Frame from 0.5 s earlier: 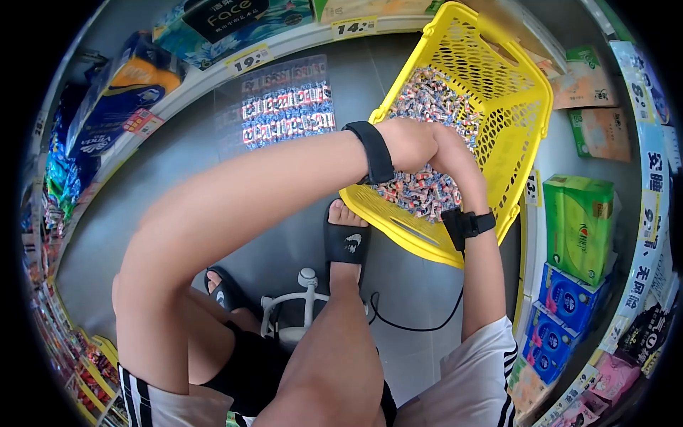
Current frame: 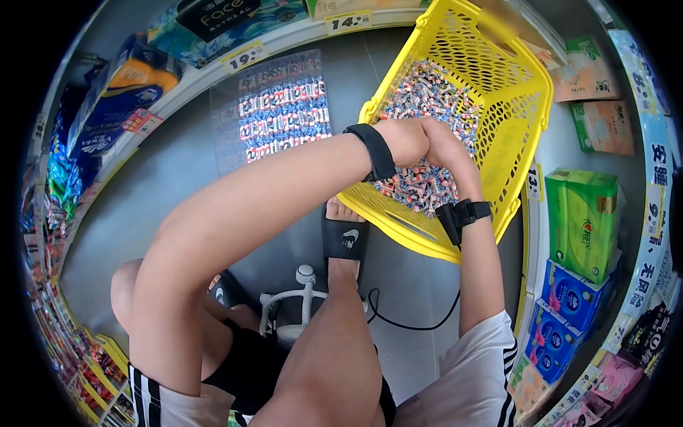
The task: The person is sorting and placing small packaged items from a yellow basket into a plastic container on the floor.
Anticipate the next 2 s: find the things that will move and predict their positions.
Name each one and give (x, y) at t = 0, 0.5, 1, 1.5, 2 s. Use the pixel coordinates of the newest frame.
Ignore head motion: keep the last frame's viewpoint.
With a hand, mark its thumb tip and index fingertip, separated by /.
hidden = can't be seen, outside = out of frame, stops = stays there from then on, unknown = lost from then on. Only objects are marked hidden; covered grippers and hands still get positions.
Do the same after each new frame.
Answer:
small blue and white wrapped candies: hidden hidden (447, 132) (427, 103) (274, 135)
left hand: (401, 152)/(404, 150) (399, 154)/(402, 153) (399, 142)/(410, 137) (373, 116)/(403, 108) (243, 152)/(254, 142)
right hand: (416, 143)/(405, 126) (421, 140)/(415, 129) (433, 132)/(424, 118) (422, 110)/(417, 96) (273, 135)/(274, 130)

